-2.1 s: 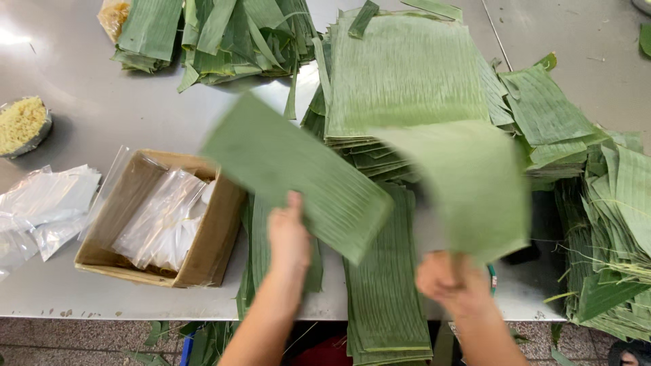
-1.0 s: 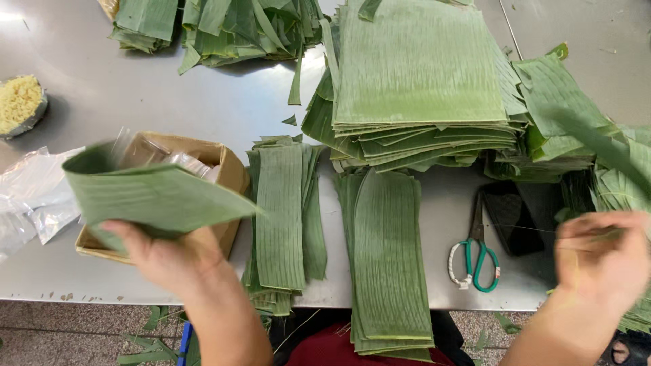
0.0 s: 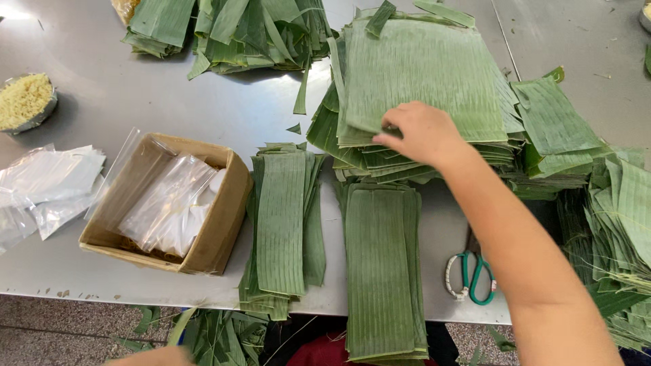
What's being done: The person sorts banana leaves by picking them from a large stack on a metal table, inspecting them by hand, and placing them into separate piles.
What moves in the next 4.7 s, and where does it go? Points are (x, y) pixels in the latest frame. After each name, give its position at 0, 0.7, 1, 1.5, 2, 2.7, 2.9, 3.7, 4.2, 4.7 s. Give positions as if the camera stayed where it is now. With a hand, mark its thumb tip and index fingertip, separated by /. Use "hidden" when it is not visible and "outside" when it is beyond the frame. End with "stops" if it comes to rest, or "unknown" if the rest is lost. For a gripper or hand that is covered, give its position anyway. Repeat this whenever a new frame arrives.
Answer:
banana leaf: (422, 79) (413, 152) (411, 172) (300, 168) (342, 184) (335, 233) (242, 184) (376, 244) (363, 299) (363, 299)
banana leaf: hidden hidden (419, 69) (419, 69) (419, 69) (419, 69) (419, 69) (419, 69) (408, 82) (352, 152)
left hand: (221, 330)/(241, 291) (345, 178)/(363, 168) (348, 196)/(353, 185) (260, 168)/(278, 161) (308, 237)/(331, 209) (315, 201)/(312, 214) (217, 177)/(220, 166) (357, 251)/(342, 212) (321, 310)/(328, 258) (269, 228)/(286, 205)
right hand: (379, 141)/(390, 125) (410, 260)/(408, 254) (432, 252)/(411, 252) (523, 258)/(516, 277) (381, 286)/(376, 279) (487, 264)/(463, 274) (577, 221)/(551, 231) (342, 334)/(344, 334) (346, 137)/(357, 123) (346, 240)/(330, 228)

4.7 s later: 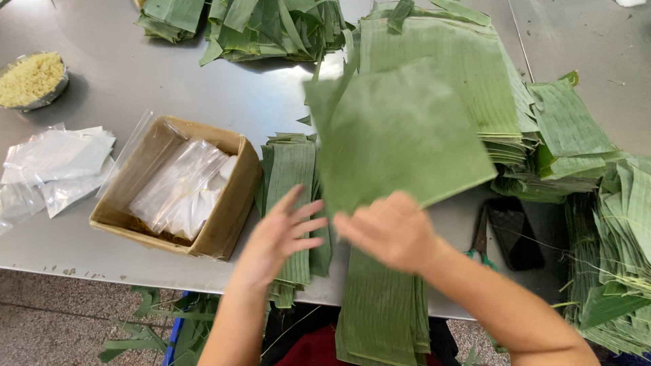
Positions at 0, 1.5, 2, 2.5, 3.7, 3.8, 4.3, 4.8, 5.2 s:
banana leaf: (399, 137) (332, 185) (359, 219) (373, 230) (388, 266) (389, 261) (389, 256) stops
banana leaf: (442, 56) (442, 56) (442, 56) (442, 56) (442, 56) (442, 56) (442, 56) (436, 80) (437, 78)
left hand: (278, 220)/(294, 198) (299, 185)/(308, 188) (306, 224)/(338, 204) (354, 234)/(358, 217) (364, 250)/(352, 212) (368, 247)/(355, 209) (341, 263)/(331, 227) (330, 263)/(299, 216) (297, 250)/(279, 205)
right hand: (356, 234)/(342, 221) (479, 229)/(475, 245) (381, 270)/(372, 278) (428, 265)/(412, 241) unknown

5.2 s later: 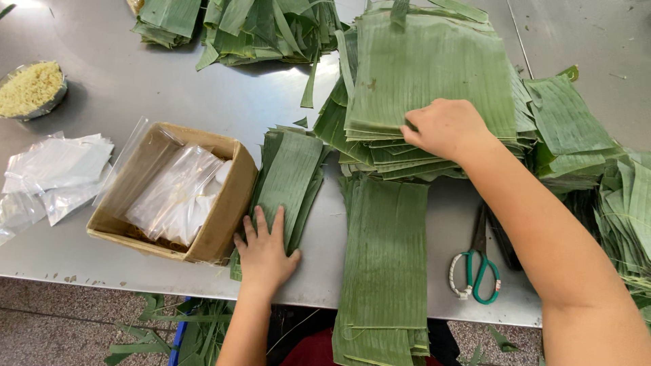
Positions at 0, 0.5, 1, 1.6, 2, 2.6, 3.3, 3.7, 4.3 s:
banana leaf: (432, 76) (450, 64) (410, 171) (270, 141) (360, 168) (302, 170) (393, 203) (327, 214) (405, 283)
left hand: (297, 252)/(279, 206) (341, 187)/(361, 172) (356, 198)/(365, 190) (276, 162)/(283, 155) (340, 198)/(348, 182) (293, 196)/(297, 180) (334, 211)/(330, 197) (321, 224)/(304, 189) (342, 229)/(329, 194)
right hand: (406, 130)/(415, 123) (498, 138)/(499, 130) (446, 220)/(432, 211) (561, 285)/(547, 298) (397, 256)/(387, 260) (602, 243)/(517, 230) (472, 252)/(448, 249) unknown

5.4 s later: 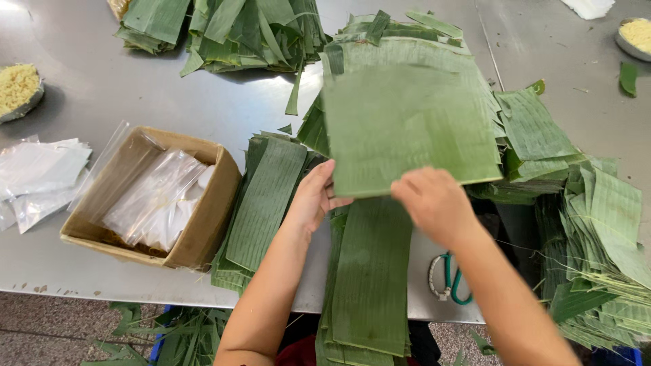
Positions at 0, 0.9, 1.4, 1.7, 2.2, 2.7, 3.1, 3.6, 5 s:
banana leaf: (409, 130) (432, 170) (383, 189) (266, 160) (355, 185) (384, 220) (257, 182) (374, 277) (365, 308)
banana leaf: (407, 53) (407, 53) (407, 53) (407, 53) (407, 53) (407, 53) (407, 53) (407, 53) (432, 117)
left hand: (330, 164)/(341, 160) (248, 211)/(270, 191) (333, 197)/(342, 194) (253, 167)/(269, 161) (313, 188)/(319, 176) (360, 218)/(368, 208) (257, 189)/(258, 166) (357, 261)/(344, 218) (231, 193)/(246, 172)
right hand: (401, 194)/(402, 188) (452, 213)/(443, 214) (421, 235)/(417, 242) (499, 248)/(485, 274) (393, 265)/(388, 275) (428, 243)/(413, 236) (634, 228)/(604, 222) (355, 209)/(343, 185) (471, 182)/(470, 177)

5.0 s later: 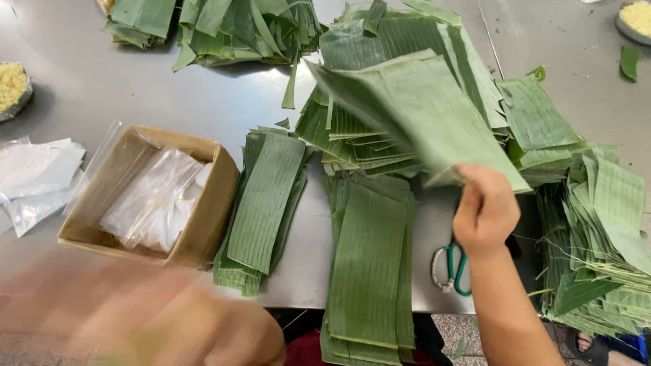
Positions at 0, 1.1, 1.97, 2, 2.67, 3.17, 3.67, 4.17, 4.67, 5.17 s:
banana leaf: (427, 117) (403, 173) (361, 188) (363, 188) (260, 187) (377, 251) (386, 279) stops
dark banana leaf: (402, 39) (402, 39) (402, 39) (402, 39) (402, 39) (402, 39) (411, 86) (447, 78) (367, 169) (273, 171)
left hand: (224, 200)/(239, 178) (344, 195)/(353, 191) (334, 197)/(343, 187) (336, 198)/(343, 188) (220, 186)/(231, 175) (359, 271)/(331, 226) (233, 244)/(200, 226) (334, 207)/(342, 187) (313, 199)/(329, 176) (256, 177)/(272, 169)
right hand: (469, 181)/(467, 176) (422, 226)/(422, 215) (371, 263)/(372, 242) (372, 264)/(374, 244) (522, 232)/(515, 254) (368, 304)/(361, 281) (394, 149)/(415, 118) (490, 106)/(484, 89) (434, 214)/(436, 203) (513, 224)/(509, 249)

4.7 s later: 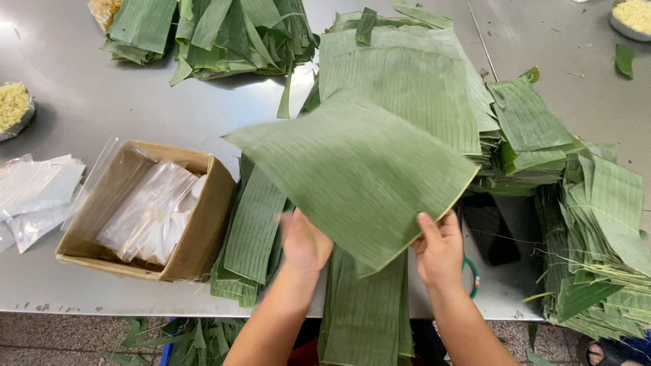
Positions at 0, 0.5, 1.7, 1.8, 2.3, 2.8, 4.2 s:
dark banana leaf: (356, 173) (262, 177) (303, 202) (230, 198) (376, 246) (367, 271) (367, 271)
banana leaf: (402, 76) (402, 76) (402, 76) (402, 76) (402, 76) (381, 112) (375, 201)
left hand: (304, 204)/(321, 181) (249, 184)/(265, 175) (261, 192)/(272, 184) (193, 204)/(213, 180) (348, 268)/(337, 233) (295, 205)/(313, 192) (352, 244)/(353, 233)
right hand: (427, 216)/(429, 205) (505, 225)/(502, 250) (476, 235)/(469, 235) (565, 216)/(548, 222) (300, 349)/(290, 334) (402, 162)/(396, 151) (409, 241)/(411, 213)

